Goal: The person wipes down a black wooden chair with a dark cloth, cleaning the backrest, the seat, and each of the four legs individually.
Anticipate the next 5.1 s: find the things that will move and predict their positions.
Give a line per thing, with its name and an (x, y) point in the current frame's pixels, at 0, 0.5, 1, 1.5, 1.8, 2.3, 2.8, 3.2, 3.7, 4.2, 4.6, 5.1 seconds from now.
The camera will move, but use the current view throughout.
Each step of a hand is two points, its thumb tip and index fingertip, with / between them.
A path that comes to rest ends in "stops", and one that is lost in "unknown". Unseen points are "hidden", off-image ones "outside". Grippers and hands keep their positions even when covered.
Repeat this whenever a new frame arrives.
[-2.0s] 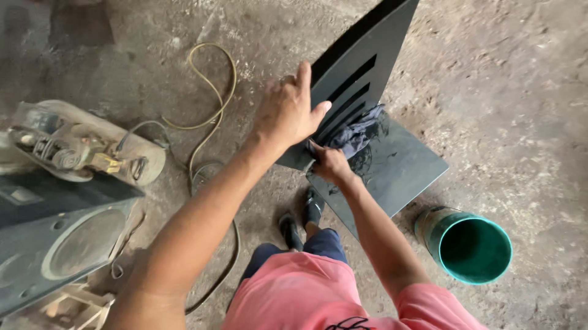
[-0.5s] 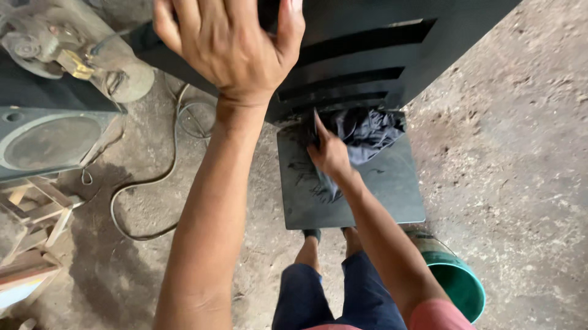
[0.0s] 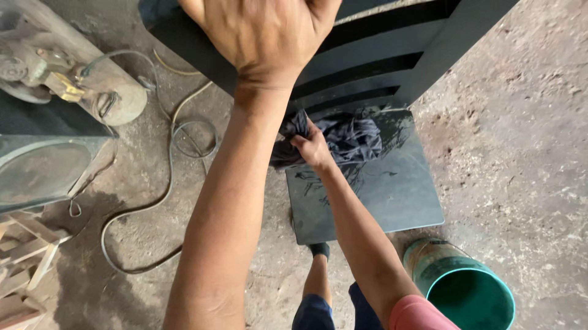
dark cloth: (338, 140) (349, 138) (335, 137) (292, 148) (304, 140) (300, 138) (302, 134) (357, 107) (363, 133) (349, 115) (255, 142) (295, 151)
black wooden chair: (349, 105) (361, 101) (360, 101) (369, 102) (382, 108) (378, 111) (383, 102) (368, 111) (345, 122) (350, 120) (365, 127) (373, 117)
left hand: outside/(281, 2) outside outside outside outside outside outside outside outside outside outside outside
right hand: (296, 134)/(296, 107) (304, 140)/(306, 108) (306, 144)/(302, 111) (282, 133)/(280, 90) (284, 114)/(282, 96) (292, 119)/(286, 89) (298, 109)/(292, 95) (389, 84)/(382, 87) (381, 71)/(418, 0) (288, 115)/(282, 57) (265, 116)/(254, 63) (289, 137)/(278, 79)

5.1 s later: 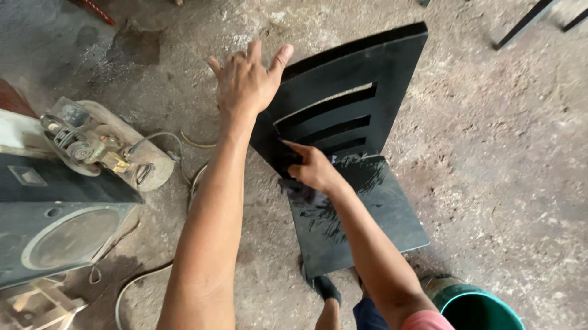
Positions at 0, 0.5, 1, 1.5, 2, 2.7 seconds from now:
dark cloth: (296, 178) (308, 186) (307, 184) (351, 154) (317, 161) (313, 140)
black wooden chair: (336, 148) (343, 147) (333, 151) (320, 156) (313, 157) (321, 157)
right hand: (291, 168)/(282, 136) (299, 163)/(287, 144) (297, 164)/(291, 137) (355, 120)/(365, 86) (361, 120)/(357, 85) (356, 102)/(354, 108)

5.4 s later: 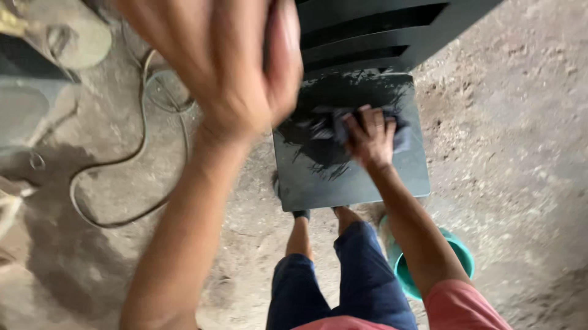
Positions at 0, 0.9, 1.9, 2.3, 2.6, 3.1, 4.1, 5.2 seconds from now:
dark cloth: (354, 128) (354, 118) (355, 150) (357, 150) (369, 140) (348, 137) (371, 149) (361, 147)
black wooden chair: (347, 78) (334, 90) (337, 89) (334, 88) (334, 89) (332, 86) (332, 84) (336, 89)
left hand: (255, 50)/outside (280, 172)/(279, 185) stops
right hand: (347, 146)/(348, 117) (310, 109)/(317, 87) (374, 117)/(402, 94) (339, 93)/(363, 74) (334, 88)/(346, 72) (324, 88)/(348, 75) (385, 98)/(410, 91) (345, 104)/(370, 79)

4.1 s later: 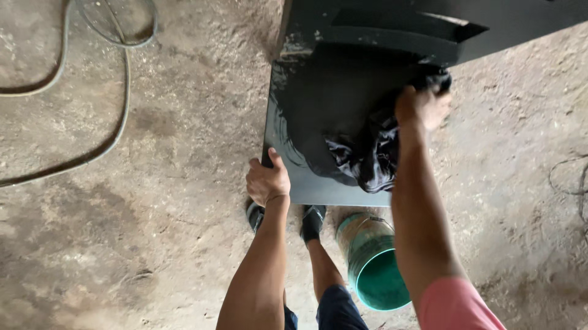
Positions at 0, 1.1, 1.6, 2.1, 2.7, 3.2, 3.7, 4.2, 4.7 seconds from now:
dark cloth: (379, 147) (377, 141) (379, 142) (394, 141) (391, 140) (389, 156) (338, 191) (427, 193) (390, 193)
black wooden chair: (358, 60) (358, 66) (356, 63) (365, 62) (360, 61) (356, 66) (348, 47) (345, 42) (345, 42)
left hand: (272, 150)/(261, 165) (276, 153)/(264, 168) (275, 149)/(264, 164) (275, 151)/(265, 167) (277, 152)/(268, 169) (281, 150)/(267, 166) (282, 160)/(288, 160) (343, 149)/(377, 97) (345, 144)/(382, 93)
right hand: (413, 92)/(438, 91) (374, 85)/(410, 64) (396, 85)/(416, 52) (433, 105)/(449, 79) (423, 86)/(417, 72) (324, 170)/(341, 140) (308, 198)/(336, 175) (406, 185)/(446, 182) (371, 187)/(412, 190)

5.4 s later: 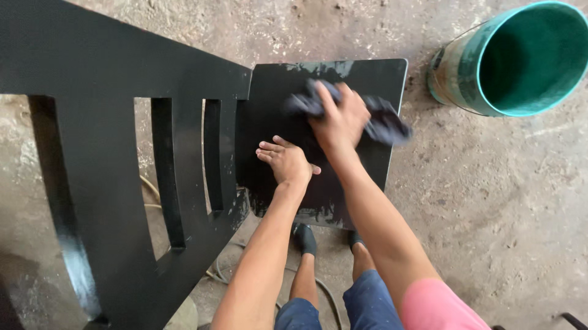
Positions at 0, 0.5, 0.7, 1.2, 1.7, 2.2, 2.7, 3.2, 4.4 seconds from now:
dark cloth: (354, 110) (378, 61) (370, 112) (313, 216) (358, 222) (181, 286) (243, 215) (263, 215) (302, 174)
black wooden chair: (239, 142) (239, 142) (239, 142) (239, 142) (239, 142) (239, 142) (221, 214) (197, 227) (270, 135)
left hand: (307, 162)/(271, 135) (316, 167)/(272, 134) (318, 170)/(274, 134) (313, 168)/(272, 138) (262, 265)/(248, 254) outside outside outside (307, 183)/(269, 200)
right hand: (314, 119)/(318, 87) (379, 73)/(386, 33) (372, 138)/(383, 108) (281, 228)/(275, 214) (340, 224)/(345, 206) (188, 296)/(185, 273) (240, 229)/(252, 207) (279, 235)/(258, 219) (345, 144)/(330, 117)

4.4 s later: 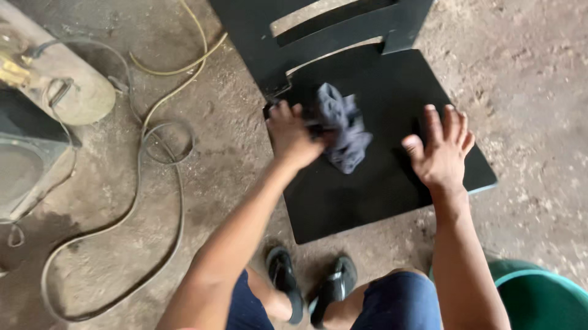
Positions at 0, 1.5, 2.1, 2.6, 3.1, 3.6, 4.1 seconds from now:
dark cloth: (338, 126) (294, 100) (328, 106) (198, 137) (291, 130) (271, 135) (271, 140)
left hand: (328, 138)/(295, 102) (277, 123)/(292, 108) (331, 131)/(324, 99) (206, 130)/(202, 119) (296, 140)/(304, 115) (278, 125)/(289, 100) (284, 121)/(287, 95)
right hand: (406, 141)/(427, 113) (400, 152)/(413, 137) (401, 149)/(419, 137) (401, 147)/(418, 138) (405, 151)/(418, 139) (415, 149)/(422, 138) (416, 150)/(420, 138)

